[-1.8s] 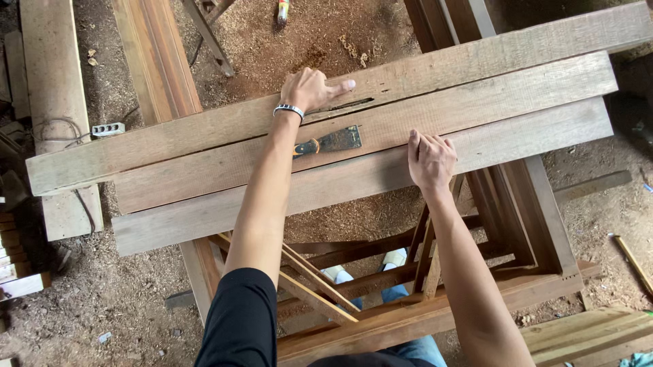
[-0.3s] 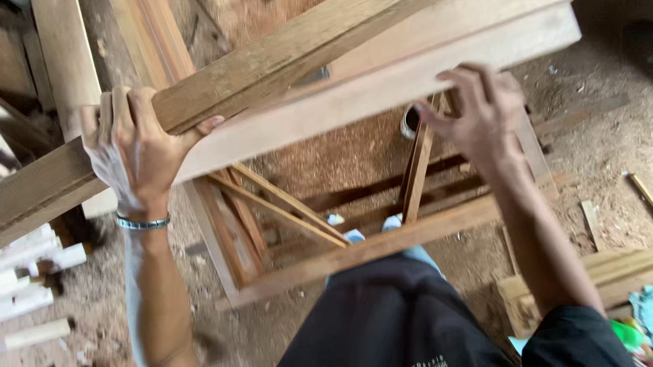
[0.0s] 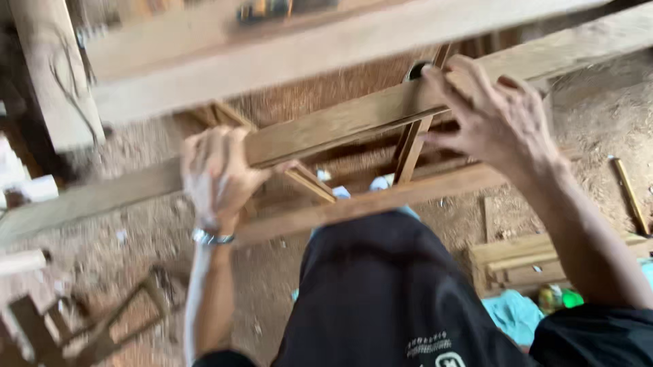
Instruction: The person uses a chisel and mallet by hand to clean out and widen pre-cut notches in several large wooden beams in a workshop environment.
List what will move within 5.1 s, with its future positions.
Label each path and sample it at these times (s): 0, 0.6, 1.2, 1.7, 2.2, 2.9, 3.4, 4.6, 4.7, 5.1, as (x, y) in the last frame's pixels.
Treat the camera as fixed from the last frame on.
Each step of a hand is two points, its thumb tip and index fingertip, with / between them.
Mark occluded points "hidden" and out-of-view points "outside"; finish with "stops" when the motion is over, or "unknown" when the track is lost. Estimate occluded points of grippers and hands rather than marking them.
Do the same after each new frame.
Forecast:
long notched wooden beam: (332, 127) (320, 176) (340, 182) (313, 187) (313, 185) (329, 179) (355, 174) (334, 167) (320, 162) (379, 142)
metal scraper with black and orange handle: (286, 7) (286, 7) (286, 7) (286, 7) (286, 7) (286, 7) (286, 7) (346, 51) (351, 92) (457, 168)
small dark piece of sandpaper: (531, 90) (474, 144) (463, 145) (439, 141) hidden hidden (418, 125) (414, 35) stops
left hand: (294, 168)/(242, 144) (333, 194)/(304, 176) (339, 214)/(323, 176) (335, 205)/(302, 170) (334, 201)/(306, 163) (344, 197)/(319, 158) (352, 197)/(329, 159) (312, 195)/(295, 149) (302, 201)/(283, 155) (324, 207)/(291, 170)
right hand: (423, 147)/(434, 76) (432, 162)/(433, 128) (429, 186)/(426, 135) (422, 184)/(421, 127) (428, 176)/(425, 124) (422, 145)/(431, 123) (444, 125)/(449, 103) (357, 43)/(344, 42) (353, 95)/(352, 83) (436, 161)/(450, 164)

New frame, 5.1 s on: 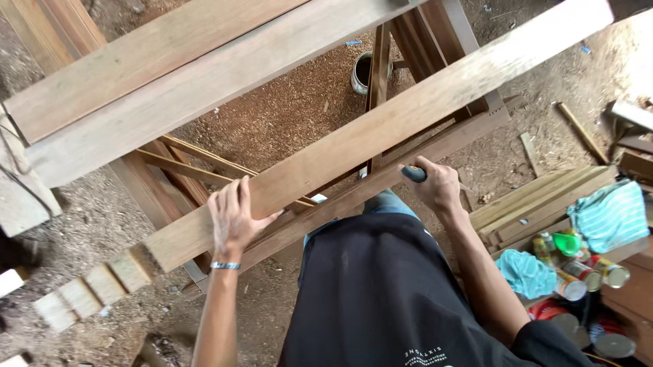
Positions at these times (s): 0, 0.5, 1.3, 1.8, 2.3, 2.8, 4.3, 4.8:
long notched wooden beam: (345, 150) (365, 149) (225, 201) (225, 201) (283, 158) (262, 148) (250, 139) (254, 137)
metal scraper with black and orange handle: (423, 177) (408, 187) (280, 211) (263, 225) (287, 175) (262, 196) (265, 210) (260, 202)
left hand: (283, 216)/(245, 177) (319, 187)/(293, 143) (296, 214)/(284, 195) (248, 237)/(248, 226) (239, 195)/(193, 143) (236, 186)/(193, 137) stops
right hand: (396, 167)/(408, 170) (387, 177)/(397, 180) (304, 224)/(294, 192) (286, 218)/(283, 198) (291, 193)/(296, 184) (275, 208)/(273, 219) (287, 222)/(284, 235) (274, 210)/(272, 224)

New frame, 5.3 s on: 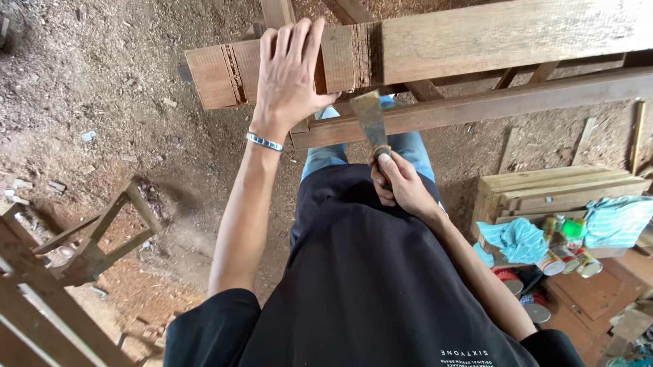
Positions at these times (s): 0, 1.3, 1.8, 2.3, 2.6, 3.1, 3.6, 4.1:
long notched wooden beam: (464, 40) (452, 69) (420, 78) (413, 83) (418, 87) (419, 80) stops
metal scraper with black and orange handle: (377, 141) (374, 141) (409, 138) (389, 152) (383, 122) (390, 144) (379, 138) (381, 124)
left hand: (334, 95)/(316, 12) (338, 109)/(325, 37) (340, 112)/(327, 36) (336, 108)/(324, 35) (337, 107)/(326, 35) (336, 104)/(326, 31) stops
right hand: (386, 152)/(375, 163) (380, 157)/(371, 171) (407, 152)/(395, 162) (391, 160)/(380, 179) (386, 137)/(375, 158) (390, 152)/(379, 171) (381, 151)/(371, 170) (384, 137)/(380, 141)

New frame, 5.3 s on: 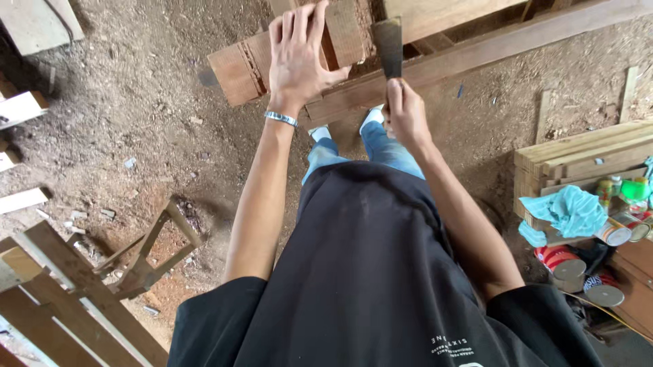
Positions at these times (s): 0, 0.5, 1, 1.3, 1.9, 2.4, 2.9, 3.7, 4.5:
long notched wooden beam: (413, 15) (411, 15) (409, 13) (407, 6) (402, 6) (410, 11) (412, 11) (406, 16) (402, 27)
metal scraper with black and orange handle: (393, 69) (389, 60) (386, 52) (385, 55) (421, 39) (398, 41) (390, 45) (432, 68) (438, 64)
right hand: (402, 75)/(396, 89) (399, 64)/(393, 80) (387, 69)/(379, 92) (396, 65)/(383, 88) (403, 66)/(395, 85) (402, 59)/(397, 82) (400, 57)/(397, 72) (410, 90)/(403, 98) (408, 88)/(400, 103)

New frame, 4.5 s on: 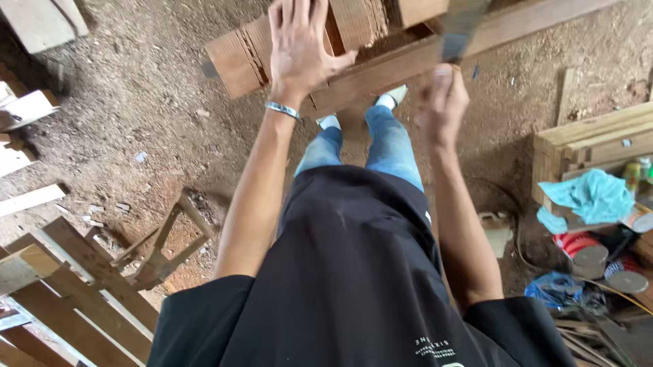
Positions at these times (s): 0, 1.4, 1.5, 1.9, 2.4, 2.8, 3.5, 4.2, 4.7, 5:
long notched wooden beam: (413, 10) (419, 1) (411, 5) outside outside (421, 3) outside (414, 5) stops
metal scraper with black and orange handle: (453, 49) (403, 45) (433, 37) (404, 42) (401, 43) (401, 46) (426, 48) (402, 86) (385, 86) (392, 85)
right hand: (420, 76)/(413, 92) (410, 62)/(402, 75) (409, 61)/(404, 68) (409, 59)/(403, 73) (414, 55)/(406, 80) (414, 56)/(402, 81) (419, 67)/(410, 86) (405, 99)/(395, 116) (391, 98)/(375, 116) (392, 98)/(380, 116)

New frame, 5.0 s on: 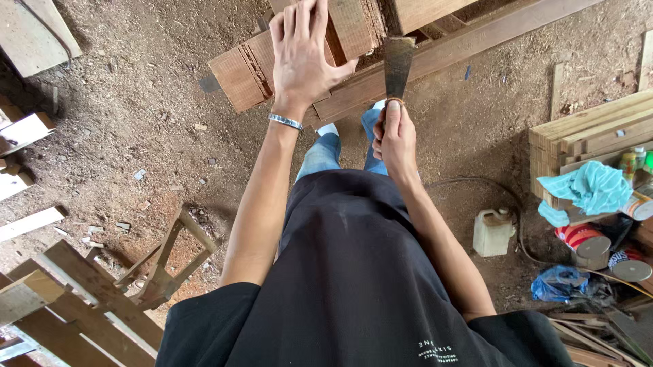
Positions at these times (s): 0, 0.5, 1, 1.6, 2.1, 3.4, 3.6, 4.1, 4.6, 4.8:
long notched wooden beam: (410, 11) (413, 7) (408, 13) (409, 13) (407, 20) (409, 13) (412, 12) (410, 9) outside outside
metal scraper with black and orange handle: (395, 90) (397, 90) (395, 81) (394, 87) (388, 84) (408, 78) (409, 67) (384, 91) (334, 97) (315, 94)
left hand: (354, 59)/outside (356, 58)/outside (355, 54)/outside (356, 55)/outside (354, 54)/outside (356, 58)/outside (357, 58)/outside (236, 68)/(207, 47) (286, 80)/(226, 59) (289, 77)/(227, 57)
right hand: (395, 102)/(384, 120) (395, 103)/(385, 120) (402, 92)/(388, 114) (399, 97)/(385, 118) (398, 96)/(378, 116) (401, 101)/(397, 105) (412, 94)/(414, 85) (393, 125)/(400, 90) (340, 124)/(340, 100) (325, 119)/(322, 103)

